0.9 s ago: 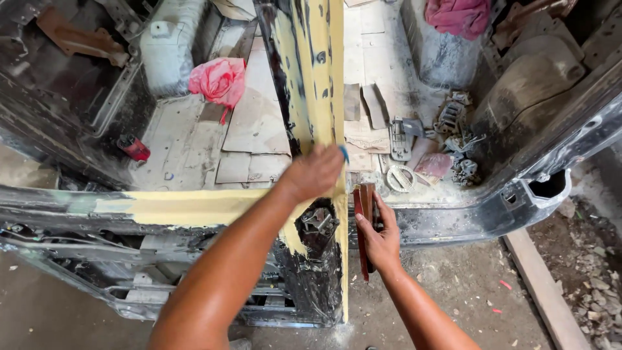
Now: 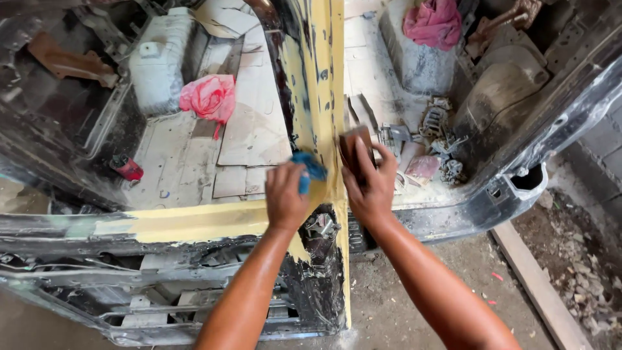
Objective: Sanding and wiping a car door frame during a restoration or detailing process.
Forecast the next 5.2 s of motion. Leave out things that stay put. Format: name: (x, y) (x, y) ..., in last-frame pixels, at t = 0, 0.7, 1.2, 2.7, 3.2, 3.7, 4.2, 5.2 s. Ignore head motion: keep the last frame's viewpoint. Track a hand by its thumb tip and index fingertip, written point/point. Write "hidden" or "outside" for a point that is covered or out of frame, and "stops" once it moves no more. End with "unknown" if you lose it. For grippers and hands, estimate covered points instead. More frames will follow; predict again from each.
blue cloth: (308, 169) (311, 159) (312, 167) (326, 33) (333, 192) (303, 199) (212, 214) outside
sanding block with red-brown sandpaper: (357, 154) (343, 121) (349, 99) (344, 72) (365, 230) (315, 252) (234, 259) outside
left hand: (309, 184)/(311, 174) (305, 176)/(306, 159) (308, 181)/(307, 159) (314, 67)/(320, 47) (332, 198)/(329, 188) (301, 209)/(296, 189) (215, 226)/(202, 205) outside
right hand: (346, 170)/(361, 141) (340, 133)/(340, 114) (359, 115)/(344, 104) (339, 100)/(334, 74) (363, 208)/(364, 189) (315, 207)/(309, 192) (218, 225)/(216, 204) outside

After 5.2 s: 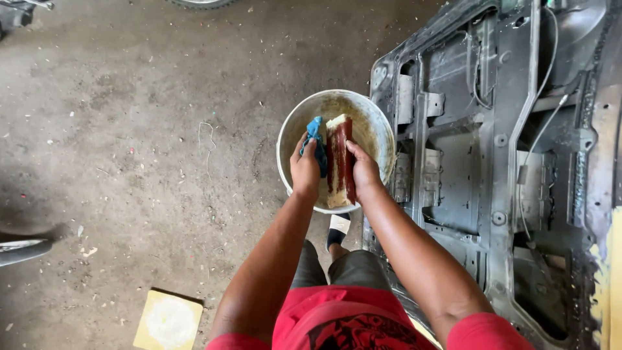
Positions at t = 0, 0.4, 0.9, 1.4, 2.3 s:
blue cloth: (315, 142) (328, 153) (330, 155) (331, 158) hidden
sanding block with red-brown sandpaper: (340, 161) (337, 184) (338, 204) (342, 183) (329, 186)
left hand: (314, 142)/(314, 131) (327, 155)/(321, 149) (327, 151)/(323, 147) (328, 155)/(328, 157) (336, 188)/(333, 189)
right hand: (350, 142)/(338, 139) (337, 155)/(333, 166) (343, 175)/(342, 184) (349, 154)/(339, 162) (353, 150)/(355, 150)

